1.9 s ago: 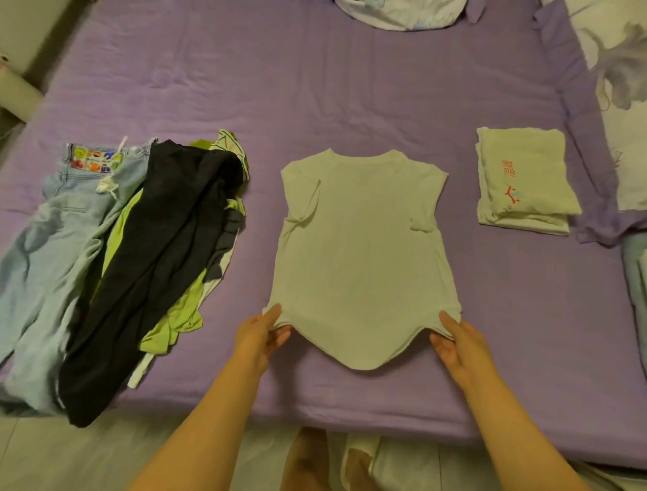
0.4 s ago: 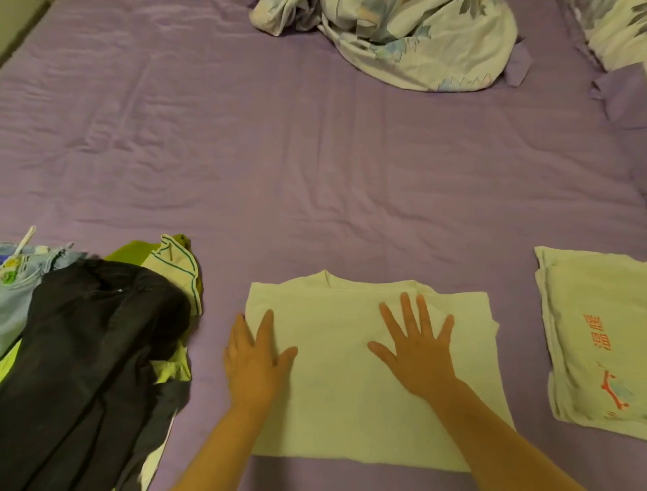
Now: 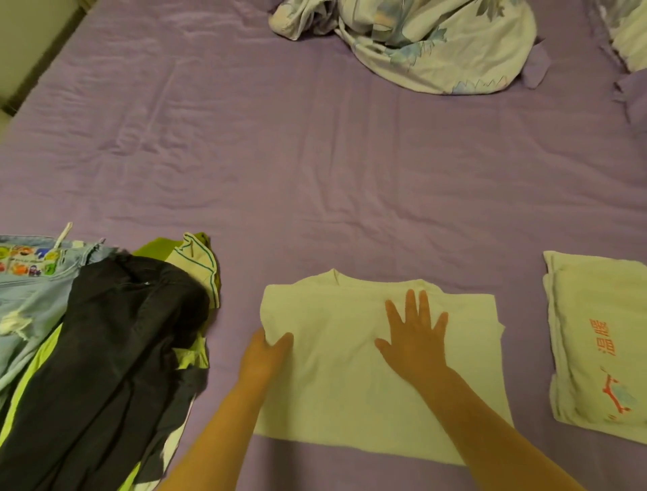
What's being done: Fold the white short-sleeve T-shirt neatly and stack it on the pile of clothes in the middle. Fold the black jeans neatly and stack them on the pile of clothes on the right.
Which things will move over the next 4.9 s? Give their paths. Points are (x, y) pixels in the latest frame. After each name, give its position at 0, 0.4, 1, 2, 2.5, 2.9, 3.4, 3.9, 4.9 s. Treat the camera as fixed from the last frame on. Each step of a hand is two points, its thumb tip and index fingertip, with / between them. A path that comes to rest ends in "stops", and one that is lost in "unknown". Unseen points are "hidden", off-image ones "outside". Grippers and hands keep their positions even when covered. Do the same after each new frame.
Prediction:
white short-sleeve T-shirt: (376, 370) (418, 370) (439, 373) (526, 358) outside (626, 354) (626, 333) stops
left hand: (289, 331)/(273, 327) (393, 346)/(396, 327) (396, 389)/(379, 349) (507, 317)/(514, 310) outside/(635, 292) (624, 371)/(599, 313) (592, 414)/(558, 367) outside outside
right hand: (374, 329)/(391, 295) (391, 326)/(396, 318) (479, 345)/(497, 312) (596, 337)/(600, 331) outside outside (632, 420)/(633, 383) outside outside

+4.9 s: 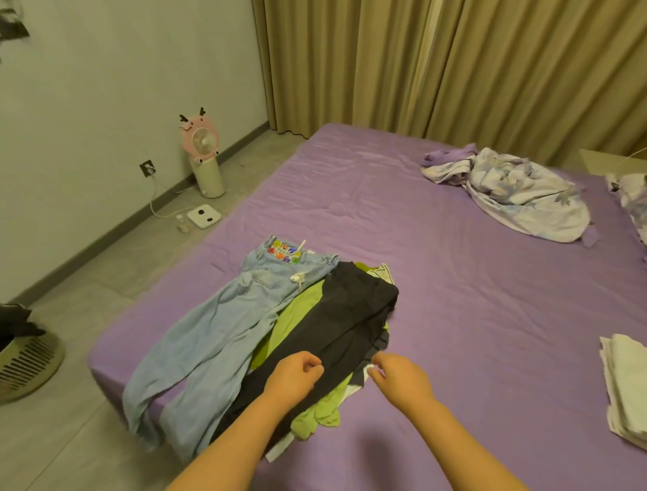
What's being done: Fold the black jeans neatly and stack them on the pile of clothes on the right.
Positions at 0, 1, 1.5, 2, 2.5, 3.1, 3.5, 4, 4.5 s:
black jeans: (323, 339) (358, 306) (352, 274) (336, 285) (284, 436) outside hidden hidden hidden
left hand: (320, 366)/(322, 362) (365, 283)/(341, 268) (344, 240)/(341, 249) (347, 155)/(360, 181) (363, 247)/(392, 236) unknown
right hand: (369, 362)/(373, 362) (382, 285)/(386, 278) (389, 239)/(394, 235) (367, 195)/(370, 182) (421, 270)/(452, 202) unknown

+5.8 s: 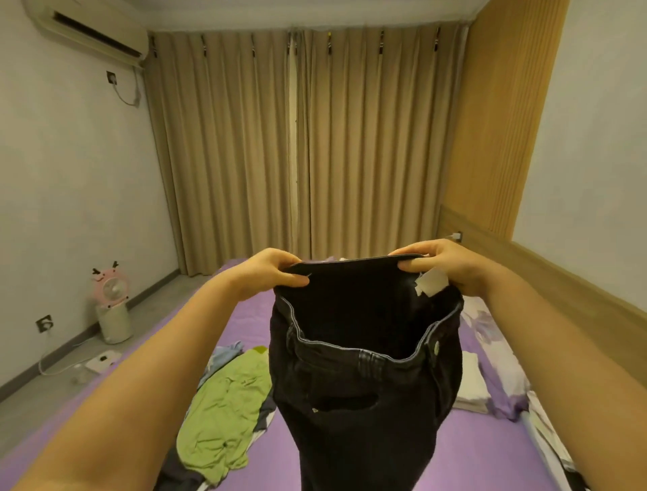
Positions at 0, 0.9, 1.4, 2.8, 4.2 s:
black jeans: (364, 405) (347, 441) (312, 369) (367, 293) (367, 227)
left hand: (306, 281)/(313, 277) (261, 294)/(261, 304) (245, 192)/(253, 194) (326, 201)/(322, 210) (339, 153)/(339, 153)
right hand: (400, 267)/(388, 260) (447, 264)/(440, 252) (455, 230)/(450, 231) (423, 213)/(424, 214) (380, 204)/(385, 195)

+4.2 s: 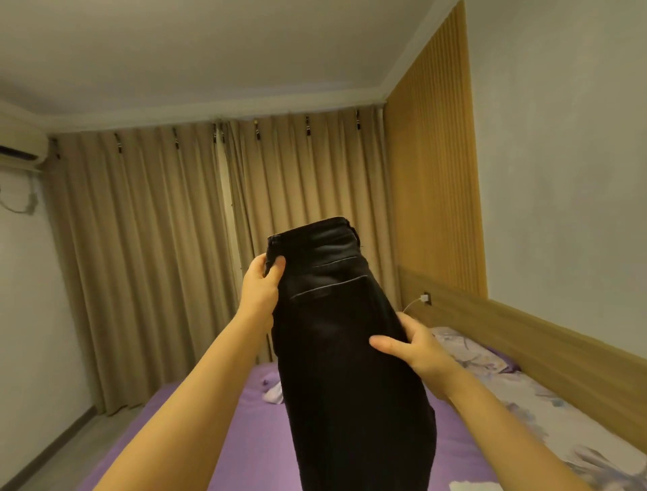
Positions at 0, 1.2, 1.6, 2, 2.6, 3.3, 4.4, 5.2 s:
black jeans: (354, 380) (380, 481) (377, 471) (421, 482) outside outside outside outside
left hand: (283, 257)/(282, 255) (388, 321)/(335, 341) (364, 305)/(313, 326) (384, 328)/(330, 339) outside outside outside outside
right hand: (369, 336)/(369, 313) (399, 428)/(392, 410) (411, 380)/(392, 370) (422, 406)/(432, 400) (405, 453)/(420, 458) outside outside outside

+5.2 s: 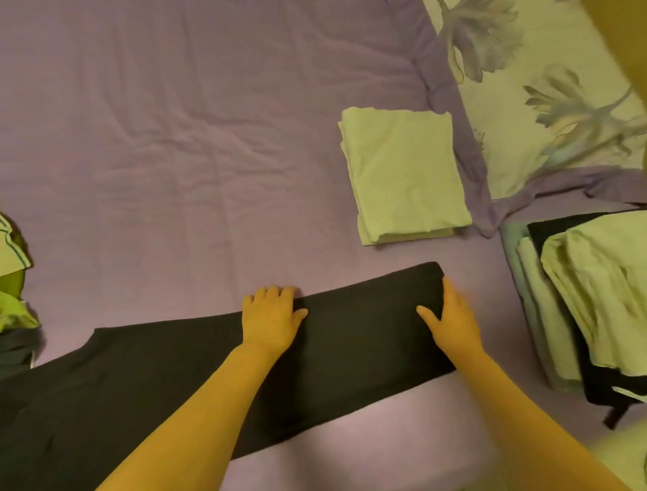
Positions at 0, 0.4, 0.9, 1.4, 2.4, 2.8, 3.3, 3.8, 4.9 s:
black jeans: (192, 390) (191, 392) (211, 399) (196, 403) (212, 398) (248, 395) (239, 375) (225, 396) (190, 396)
left hand: (305, 304)/(295, 284) (323, 308)/(320, 319) (172, 385)/(164, 395) (151, 373)/(158, 352) (258, 331)/(259, 330) (328, 315)/(325, 316) (365, 305)/(357, 294) (363, 328)/(364, 310) (355, 344)/(362, 317)
right hand: (420, 306)/(446, 279) (432, 295)/(435, 293) (276, 361)/(282, 323) (222, 376)/(229, 353) (336, 320)/(357, 316) (400, 309)/(414, 308) (428, 324)/(442, 296) (422, 334)/(423, 308) (447, 340)/(445, 336)

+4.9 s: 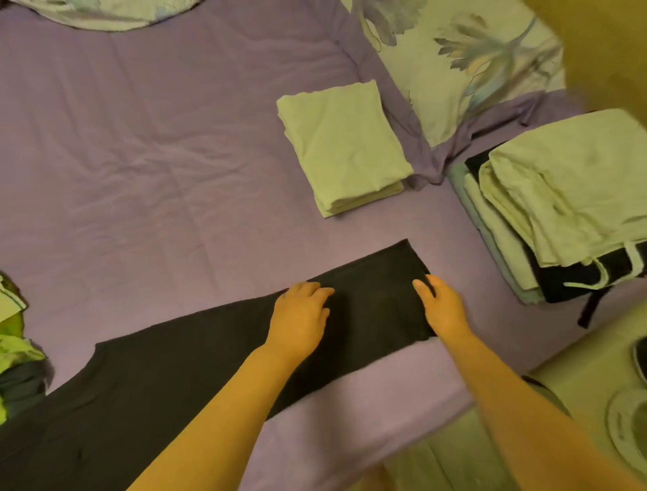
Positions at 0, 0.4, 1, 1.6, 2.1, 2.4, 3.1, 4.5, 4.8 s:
black jeans: (187, 380) (218, 368) (199, 385) (199, 385) (199, 385) (199, 385) (131, 424) (292, 337) (308, 332)
left hand: (328, 303)/(331, 279) (349, 336)/(336, 296) (293, 354)/(270, 318) (209, 445)/(201, 429) (137, 454)/(143, 443) outside outside (167, 401)/(147, 371) (226, 386)/(206, 358)
right hand: (415, 282)/(415, 280) (422, 274)/(426, 272) (307, 347)/(299, 325) (247, 383)/(239, 370) (229, 416)/(223, 399) (154, 436)/(148, 420) outside (213, 388)/(222, 350) (258, 365)/(272, 323)

